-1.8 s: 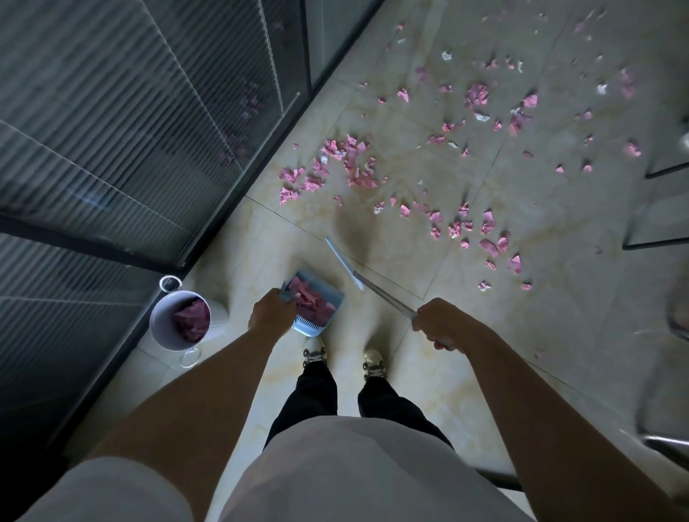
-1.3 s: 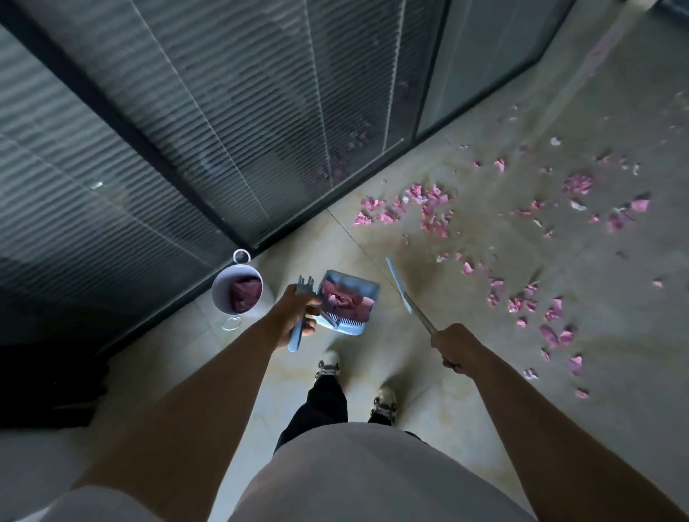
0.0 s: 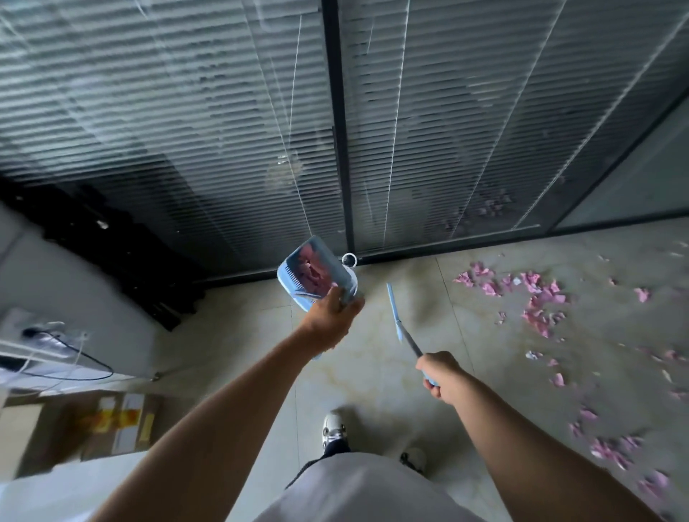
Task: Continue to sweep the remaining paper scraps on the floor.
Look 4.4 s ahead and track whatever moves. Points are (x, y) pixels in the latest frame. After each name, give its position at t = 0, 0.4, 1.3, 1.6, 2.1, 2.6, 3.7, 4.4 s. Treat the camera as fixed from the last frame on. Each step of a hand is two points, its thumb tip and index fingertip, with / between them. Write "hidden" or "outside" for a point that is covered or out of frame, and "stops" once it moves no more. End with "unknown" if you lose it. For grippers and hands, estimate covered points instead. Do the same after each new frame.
blue long-handled dustpan: (312, 274) (306, 270) (319, 248) (332, 248) (384, 267) (482, 253) (478, 221) (545, 222)
blue broom with metal handle: (403, 330) (411, 338) (422, 344) (429, 344) (502, 351) (580, 380) (531, 250) (586, 232)
bunch of pink paper scraps: (313, 270) (313, 270) (345, 290) (345, 290) hidden hidden hidden hidden
pile of pink paper scraps: (519, 290) (519, 290) (519, 290) (519, 290) (519, 290) (519, 290) (519, 290) (540, 286)
left hand: (362, 296)/(354, 295) (372, 352)/(356, 343) (349, 403)/(355, 383) (369, 397)/(369, 384) (445, 377)/(425, 358) (543, 372)/(517, 352) (529, 229)/(511, 243) (546, 205)/(529, 219)
right hand: (427, 369)/(422, 369) (437, 382)/(434, 383) (451, 391)/(446, 393) (454, 392)/(448, 395) (509, 403)/(503, 410) (568, 431)/(577, 438) (561, 295)/(560, 299) (606, 264)/(605, 268)

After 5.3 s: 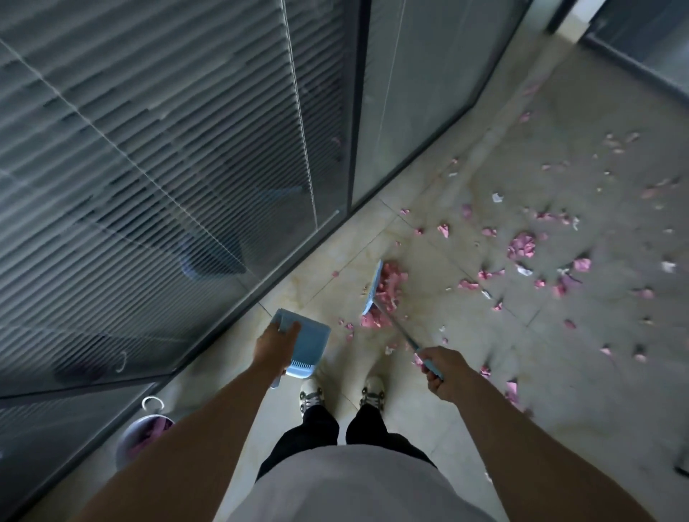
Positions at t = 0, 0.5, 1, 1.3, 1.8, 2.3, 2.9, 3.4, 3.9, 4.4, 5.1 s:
blue long-handled dustpan: (301, 343) (302, 326) (289, 338) (294, 341) (325, 332) (370, 337) (344, 378) (334, 374) (354, 367) (365, 368) (306, 415)
blue broom with metal handle: (388, 314) (414, 307) (336, 307) (367, 325) (429, 320) (544, 300) (489, 323) (420, 356) (396, 376) (417, 366) (365, 361)
pile of pink paper scraps: (388, 293) (429, 307) (429, 307) (429, 307) (429, 307) (429, 307) (423, 311) (389, 330) (355, 346) (351, 347) (306, 382)
left hand: (297, 322)/(292, 332) (309, 326)/(308, 333) (272, 338)/(271, 343) (287, 338)/(284, 340) (328, 321)/(321, 322) (338, 346)/(331, 350) (309, 396)/(301, 391) (298, 389)/(292, 387) (334, 373)/(326, 371) (336, 389)/(329, 384) (277, 450)/(271, 446)
right hand: (418, 357)/(420, 361) (445, 362)/(444, 369) (370, 346)/(370, 349) (408, 371)/(411, 374) (472, 378)/(473, 382) (550, 344)/(547, 352) (500, 390)/(507, 396) (450, 437)/(449, 432) (462, 448)/(464, 440) (476, 437)/(472, 427) (421, 425)/(422, 413)

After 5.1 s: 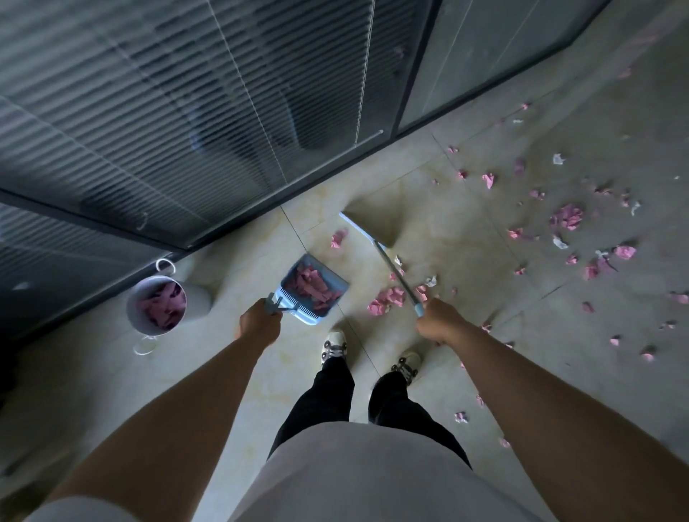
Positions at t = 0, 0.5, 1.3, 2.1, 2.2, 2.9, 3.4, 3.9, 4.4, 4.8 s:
blue long-handled dustpan: (310, 290) (317, 280) (345, 305) (392, 328) (396, 330) (371, 350) (345, 370) (343, 375) (335, 398) (314, 428)
blue broom with metal handle: (382, 252) (366, 274) (448, 303) (437, 353) (442, 356) (464, 383) (407, 407) (382, 421) (407, 388) (380, 388)
pile of pink paper scraps: (311, 287) (318, 276) (344, 299) (379, 307) (381, 308) (358, 326) (339, 344) (342, 350) (330, 365) (314, 378)
left hand: (276, 310)/(271, 308) (290, 296)/(282, 296) (305, 306)/(311, 291) (364, 339)/(360, 325) (371, 338)/(363, 326) (330, 351)/(322, 339) (314, 369)/(314, 352) (302, 375)/(307, 363) (307, 405)/(305, 391) (290, 433)/(280, 423)
right hand: (423, 320)/(426, 315) (440, 345)/(438, 332) (472, 391)/(474, 389) (480, 440)/(480, 427) (485, 442)/(484, 430) (483, 485)/(483, 473) (420, 504)/(422, 500) (422, 515)/(418, 514) (448, 477)/(447, 478) (430, 465)/(434, 453)

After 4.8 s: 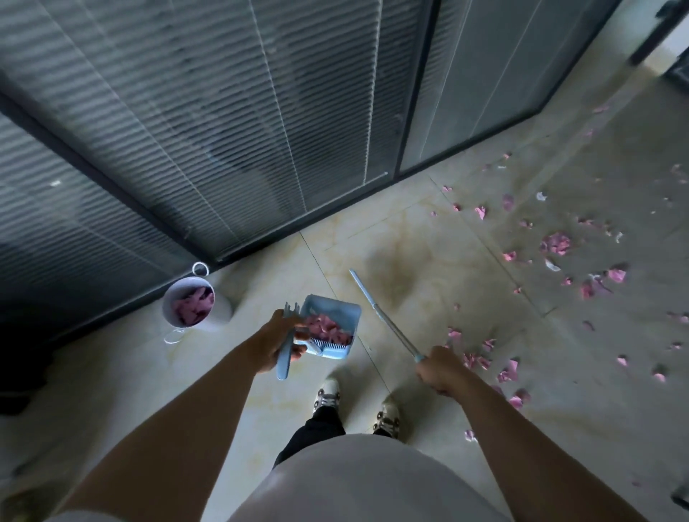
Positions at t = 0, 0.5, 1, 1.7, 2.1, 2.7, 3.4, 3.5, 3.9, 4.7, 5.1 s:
blue long-handled dustpan: (326, 327) (300, 340) (239, 335) (145, 358) (88, 359) (74, 329) (78, 287) (83, 285) (114, 295) (252, 286) (327, 300)
blue broom with metal handle: (380, 312) (381, 323) (328, 342) (272, 347) (270, 334) (278, 327) (285, 324) (284, 324) (295, 320) (380, 326) (450, 339)
pile of pink paper scraps: (326, 329) (302, 330) (274, 311) (199, 316) (145, 318) (172, 300) (195, 303) stops
left hand: (308, 326)/(300, 322) (262, 356)/(254, 359) (158, 333)/(169, 361) (97, 370)/(117, 383) (177, 366)/(173, 365) (218, 377)/(203, 373) (219, 397)/(208, 385) (223, 396)/(212, 384) (253, 367)/(239, 356) (333, 318)/(314, 324) (375, 303)/(358, 313)
right hand: (421, 369)/(426, 370) (407, 374)/(409, 377) (360, 378)/(359, 379) (316, 383)/(315, 385) (318, 379)/(318, 380) (331, 372)/(333, 376) (336, 370)/(336, 372) (336, 371)/(336, 373) (343, 368)/(343, 370) (404, 388)/(405, 397) (455, 407)/(460, 415)

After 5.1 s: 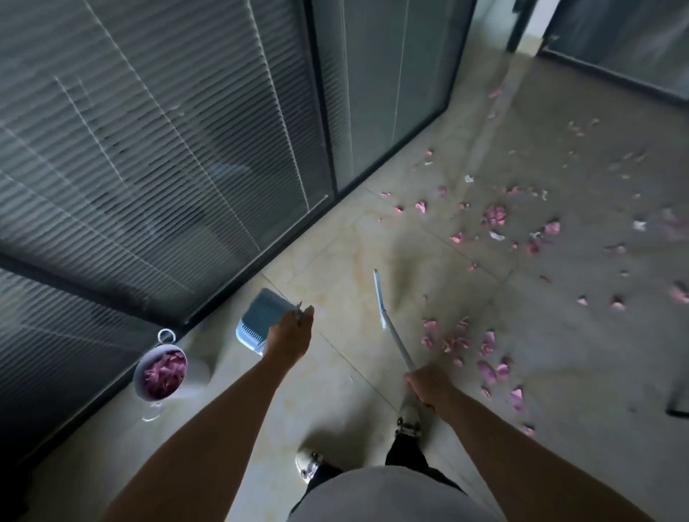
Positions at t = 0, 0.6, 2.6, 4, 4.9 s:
blue long-handled dustpan: (265, 321) (254, 321) (361, 335) (500, 340) (489, 315)
blue broom with metal handle: (388, 321) (329, 321) (451, 367) outside (596, 430)
left hand: (309, 309)/(300, 324) (257, 305)/(250, 309) (354, 317)/(345, 315) (501, 317)/(486, 318) (469, 307)/(464, 307)
right hand: (409, 380)/(413, 385) (370, 361)/(375, 370) (503, 425)/(502, 425) outside (549, 446)/(550, 436)

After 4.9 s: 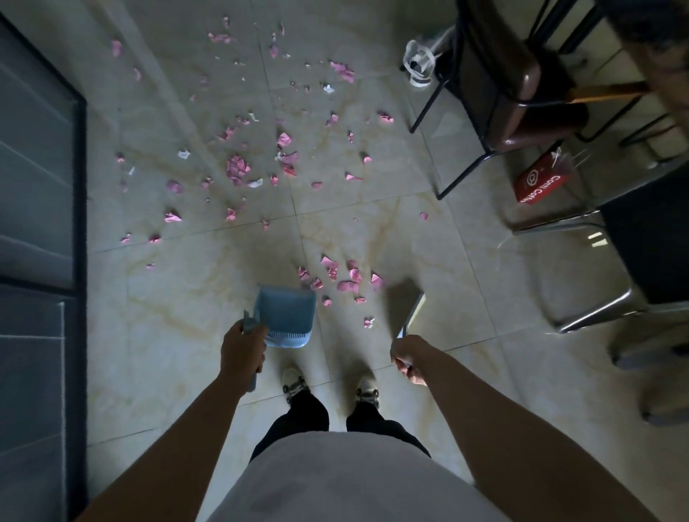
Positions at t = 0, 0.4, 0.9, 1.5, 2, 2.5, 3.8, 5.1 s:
blue long-handled dustpan: (283, 317) (246, 322) (242, 305) (314, 246) (323, 212) (275, 233) (185, 318) (195, 318)
blue broom with metal handle: (410, 319) (332, 308) (337, 293) (437, 212) (454, 179) (375, 191) (329, 269) (242, 300)
small pile of pink paper scraps: (342, 280) (301, 276) (298, 271) (323, 288) (323, 288) (323, 288) (323, 288) (195, 319)
left hand: (263, 329)/(259, 336) (236, 341)/(237, 347) (242, 318)/(242, 322) (280, 251)/(281, 255) (270, 229)/(275, 232) (236, 251)/(240, 253) (156, 337)/(160, 338) (180, 327)/(183, 329)
right hand: (401, 361)/(395, 358) (341, 349)/(334, 349) (391, 354)/(393, 349) (470, 257)/(473, 253) (467, 215)/(466, 213) (394, 226)/(395, 231) (356, 334)/(365, 330) (305, 339)/(307, 336)

